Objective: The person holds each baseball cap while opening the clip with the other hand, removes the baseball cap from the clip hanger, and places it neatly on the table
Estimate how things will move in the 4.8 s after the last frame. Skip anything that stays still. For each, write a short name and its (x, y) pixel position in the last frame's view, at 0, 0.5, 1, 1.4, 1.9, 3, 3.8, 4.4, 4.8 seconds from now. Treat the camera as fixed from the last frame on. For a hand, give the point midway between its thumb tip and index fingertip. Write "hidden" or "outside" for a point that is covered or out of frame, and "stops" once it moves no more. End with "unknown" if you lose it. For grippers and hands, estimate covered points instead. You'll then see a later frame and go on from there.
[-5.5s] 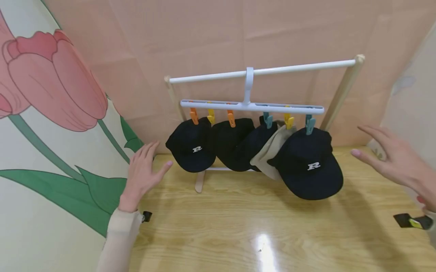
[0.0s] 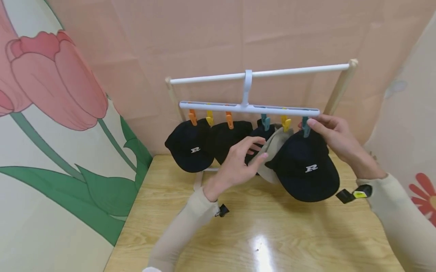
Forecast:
left hand: (274, 149) (282, 147) (287, 143) (291, 144) (295, 142) (304, 138) stops

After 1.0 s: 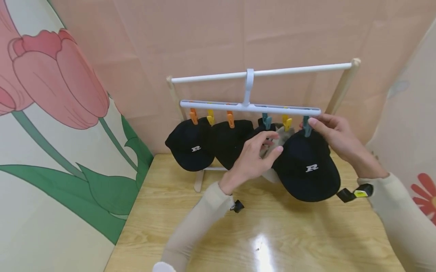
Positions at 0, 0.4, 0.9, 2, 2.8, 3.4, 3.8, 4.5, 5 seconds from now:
left hand: (288, 143) (292, 143) (296, 142) (305, 138) stops

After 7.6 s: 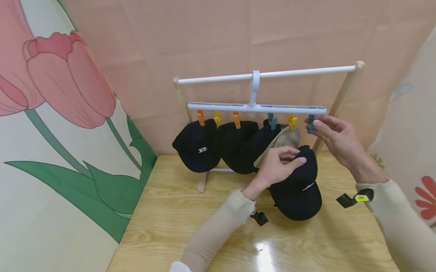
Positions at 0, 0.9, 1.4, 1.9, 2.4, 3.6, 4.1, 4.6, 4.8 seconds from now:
black baseball cap with white R logo: (297, 184) (292, 190) (293, 190) (295, 191) (295, 190) (301, 200) stops
left hand: (312, 158) (301, 160) (301, 161) (302, 162) (303, 162) (300, 165) (300, 162) (303, 164) (302, 166)
right hand: (321, 120) (315, 136) (319, 146) (325, 162) (325, 180) (321, 184) unknown

